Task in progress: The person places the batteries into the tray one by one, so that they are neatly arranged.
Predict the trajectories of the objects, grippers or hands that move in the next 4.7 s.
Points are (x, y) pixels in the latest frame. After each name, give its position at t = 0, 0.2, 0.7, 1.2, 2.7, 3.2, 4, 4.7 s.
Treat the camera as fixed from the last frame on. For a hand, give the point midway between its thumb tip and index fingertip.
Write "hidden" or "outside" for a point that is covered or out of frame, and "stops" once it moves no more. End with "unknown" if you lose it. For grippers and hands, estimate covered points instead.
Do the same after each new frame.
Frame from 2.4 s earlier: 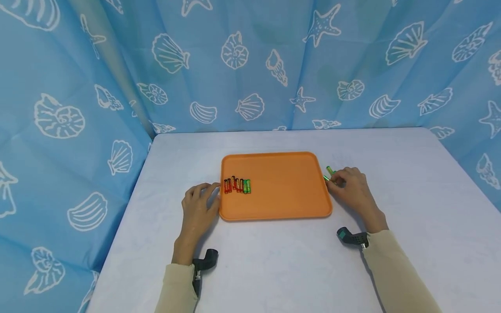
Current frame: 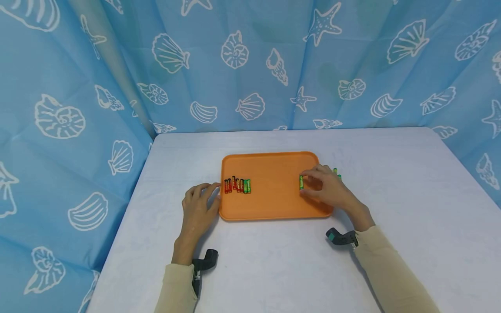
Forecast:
green battery: (301, 183) (298, 183) (286, 184) (280, 186) (257, 185) stops
right hand: (302, 184) (298, 184) (287, 186) (281, 188) (259, 187) (255, 187) (269, 185) (322, 173)

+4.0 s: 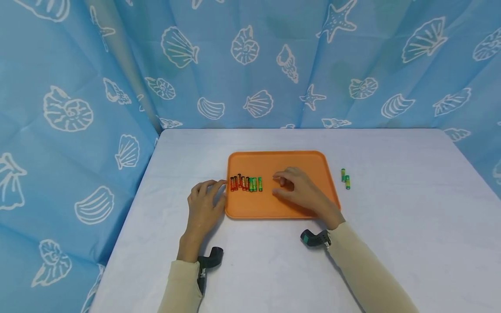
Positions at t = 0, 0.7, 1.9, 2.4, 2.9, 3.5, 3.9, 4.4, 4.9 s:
green battery: (348, 182) (348, 182) (349, 181) (344, 175) (327, 180) (311, 187) (303, 186) (295, 185) (287, 186)
right hand: (276, 184) (330, 173) (349, 182) (344, 178) (327, 182) (312, 188) (305, 188) (297, 187) (289, 187)

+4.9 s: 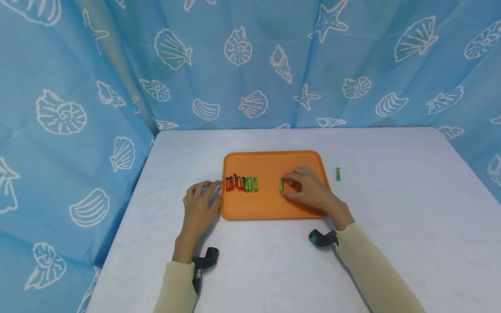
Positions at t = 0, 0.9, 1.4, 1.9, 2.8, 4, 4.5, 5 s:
green battery: (282, 185) (269, 185) (262, 184) stops
green battery: (338, 174) (338, 174) (338, 174) (338, 174) hidden (338, 173) (334, 171) (315, 176)
right hand: (284, 187) (272, 187) (265, 186) (262, 186) (308, 175) (338, 175) (334, 173) (315, 177)

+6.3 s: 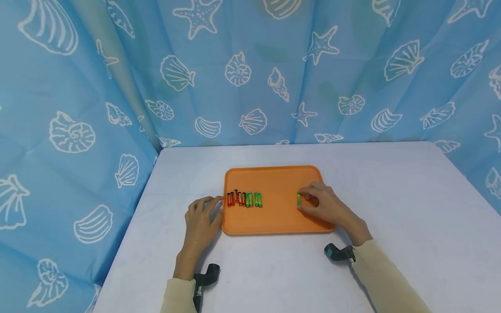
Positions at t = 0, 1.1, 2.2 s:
green battery: (299, 200) (290, 200) (274, 200)
right hand: (300, 201) (291, 201) (276, 200)

